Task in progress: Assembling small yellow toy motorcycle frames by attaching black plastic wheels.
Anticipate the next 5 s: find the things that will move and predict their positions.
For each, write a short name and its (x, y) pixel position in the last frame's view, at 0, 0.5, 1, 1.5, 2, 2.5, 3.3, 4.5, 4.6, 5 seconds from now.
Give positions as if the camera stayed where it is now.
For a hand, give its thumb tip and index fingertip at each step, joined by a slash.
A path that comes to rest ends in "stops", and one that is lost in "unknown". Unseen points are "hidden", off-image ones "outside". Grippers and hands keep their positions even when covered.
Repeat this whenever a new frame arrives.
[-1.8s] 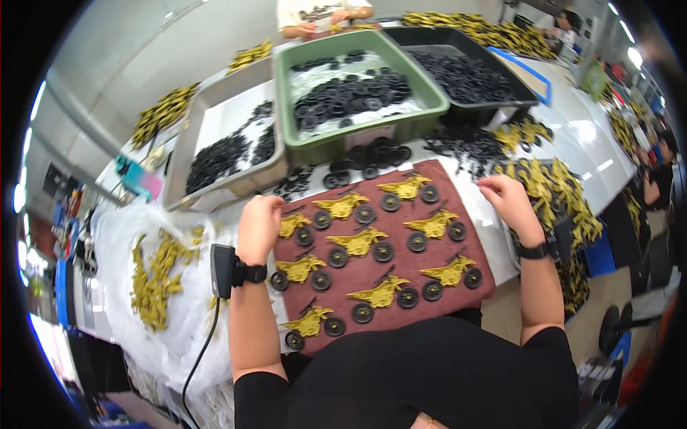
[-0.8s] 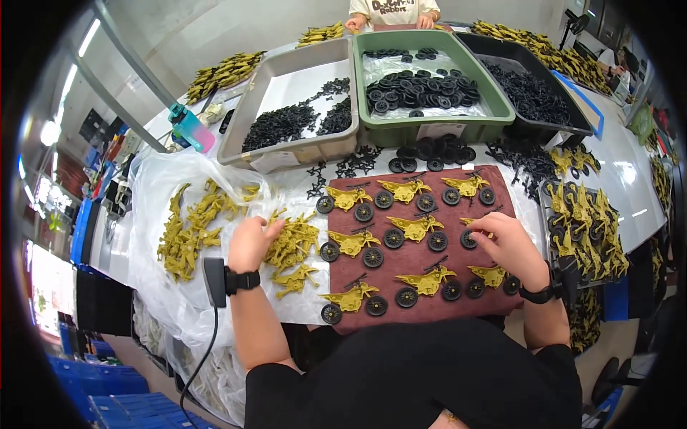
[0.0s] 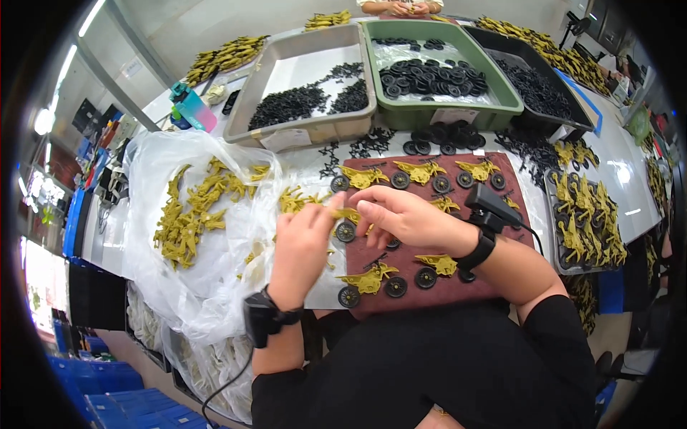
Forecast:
yellow motorcycle frame half: (322, 246) (377, 283) (378, 280) (374, 281) (375, 281) (375, 279) (372, 277) (365, 276) stops
left hand: (329, 225)/(334, 198) (364, 304)/(369, 272) (368, 298)/(368, 273) (369, 298)/(367, 275) (369, 296)/(367, 275) (368, 297)/(368, 276) (363, 293)/(364, 272) (362, 287)/(358, 265) (363, 292)/(355, 264) (365, 298)/(359, 269)
right hand: (360, 212)/(355, 214) (396, 280)/(395, 265) (399, 278)/(400, 268) (395, 288)/(387, 268) (393, 296)/(384, 269) (394, 291)/(389, 263) (389, 296)/(371, 275) (380, 284)/(373, 266) (385, 291)/(373, 267) (395, 299)/(380, 268)

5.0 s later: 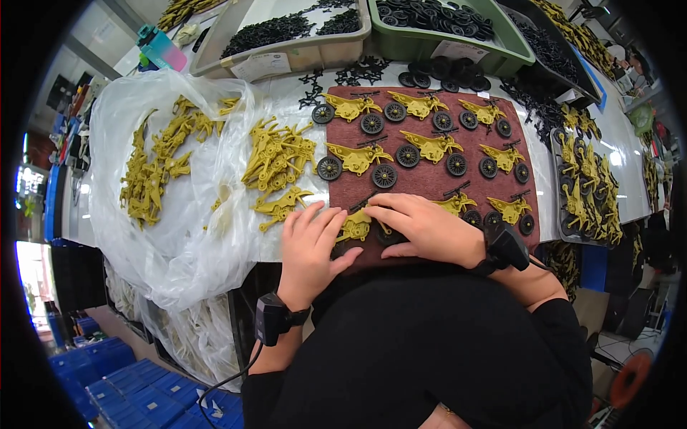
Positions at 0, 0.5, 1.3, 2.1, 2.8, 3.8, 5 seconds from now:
yellow toy motorcycle with black wheels: (355, 225) (352, 227) (356, 222) (364, 213) (363, 206) (359, 209) (343, 217)
yellow motorcycle frame half: (354, 227) (352, 228) (355, 223) (362, 210) (349, 203) (346, 206) (333, 214)
left hand: (351, 248)/(344, 213) (349, 243)/(340, 215) (351, 237)/(350, 209) (346, 232)/(345, 205) (354, 253)/(341, 230) (361, 252)/(347, 228) (354, 254)/(338, 233)
right hand: (386, 250)/(370, 213) (376, 240)/(363, 213) (378, 237)/(366, 216) (367, 239)/(361, 211) (332, 241)/(335, 223) (327, 246)/(326, 225) (349, 246)/(353, 231)

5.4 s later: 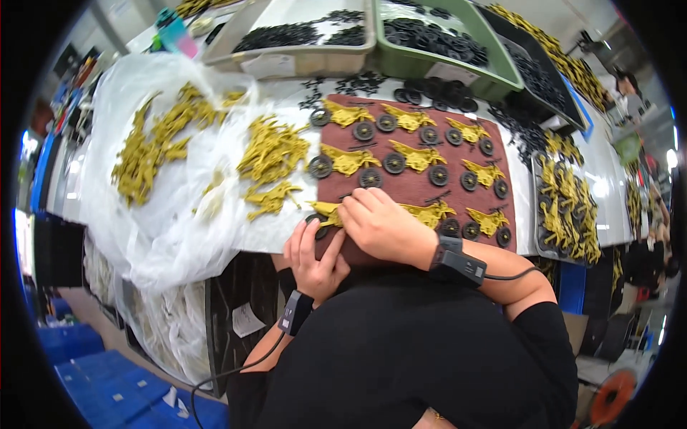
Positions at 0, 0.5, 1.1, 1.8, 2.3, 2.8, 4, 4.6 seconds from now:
yellow toy motorcycle with black wheels: (336, 216) (322, 207) (314, 215) (307, 217) (311, 215) (334, 220) (331, 221) (342, 216)
yellow motorcycle frame half: (334, 214) (328, 202) (326, 206) (320, 208) (323, 206) (335, 194) hidden hidden
left hand: (334, 252)/(338, 232) (319, 238)/(318, 229) (342, 222)/(342, 208) (343, 222)/(344, 209) (347, 225)/(347, 209) (330, 246)/(313, 227) (313, 238)/(305, 209) (326, 236)/(333, 207)
right hand: (355, 226)/(351, 211) (350, 217)/(346, 204) (352, 230)/(330, 198) (349, 231)/(334, 201) (352, 227)/(335, 196) (355, 193)/(342, 176) (331, 184)/(323, 170) (374, 192)/(369, 176)

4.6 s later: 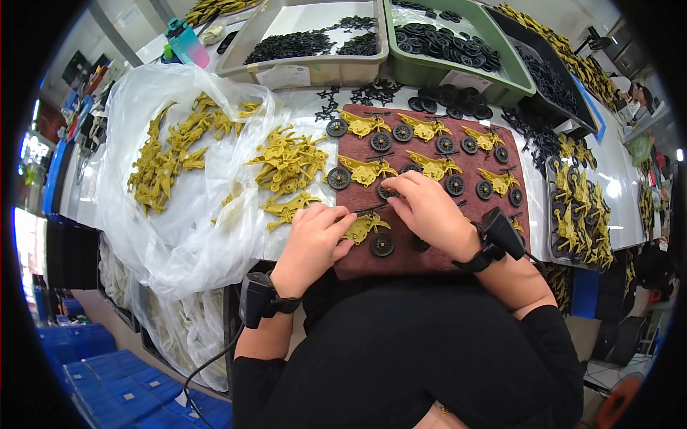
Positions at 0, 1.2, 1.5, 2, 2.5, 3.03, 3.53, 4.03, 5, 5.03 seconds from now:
bunch of small black plastic parts: (380, 92) (382, 89) (378, 91) (392, 90) (353, 224) (354, 236) (349, 247) (342, 249) (330, 254) (328, 253)
left hand: (345, 244)/(353, 217) (345, 251)/(342, 227) (322, 237)/(322, 218) (327, 218)/(334, 207) (335, 195)/(369, 191) (339, 219)/(363, 213) (341, 224)/(359, 226) (393, 245)/(386, 251) (355, 247)/(357, 236) (353, 244)/(354, 233)
right hand: (393, 202)/(388, 186) (383, 96)/(386, 87) (386, 96)/(381, 88) (391, 89)/(390, 82) (361, 231)/(345, 212) (378, 236)/(368, 218) (384, 234)/(386, 226) (404, 234)/(402, 231) (385, 243)/(376, 233) (386, 241)/(377, 231)

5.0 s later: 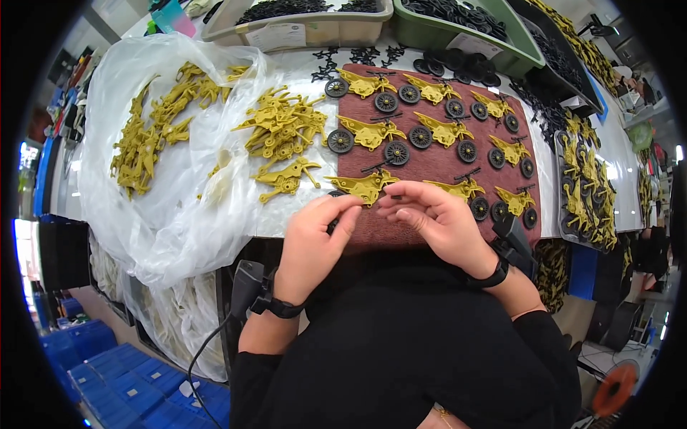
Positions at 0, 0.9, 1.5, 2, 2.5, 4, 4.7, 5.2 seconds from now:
bunch of small black plastic parts: (333, 226) hidden hidden hidden hidden hidden (450, 201) hidden
left hand: (359, 215)/(360, 203) (348, 214)/(358, 191) (348, 211)/(359, 190) (350, 212)/(361, 191) (354, 214)/(363, 195) (388, 192)/(378, 173) (447, 179)/(451, 192) (450, 204)/(444, 186)
right hand: (397, 211)/(386, 200) (379, 217)/(380, 211) (379, 214)/(387, 213) (382, 210)/(392, 212) (380, 219)/(386, 216) (384, 225)/(376, 187) (462, 205)/(456, 194) (471, 212)/(471, 209)

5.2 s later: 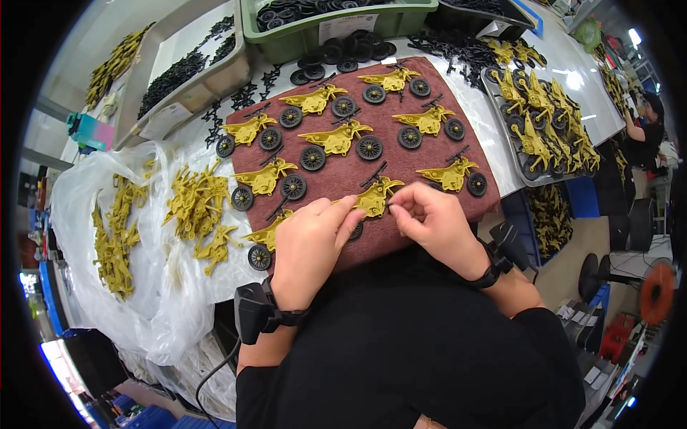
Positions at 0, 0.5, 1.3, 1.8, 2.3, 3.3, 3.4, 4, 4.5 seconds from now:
left hand: (362, 217)/(351, 199) (364, 228)/(356, 202) (358, 226)/(356, 200) (413, 192)/(407, 196) (444, 166)/(463, 196) (424, 198)/(437, 176) (424, 199)/(437, 176) (427, 201)/(434, 179) (426, 195)/(446, 173)
right hand: (394, 212)/(395, 207) (390, 226)/(395, 220) (383, 218)/(394, 221) (402, 234)/(397, 210) (455, 206)/(448, 189) (462, 202)/(465, 199) (461, 202)/(465, 201) (452, 204)/(460, 203) (454, 200)/(465, 200)

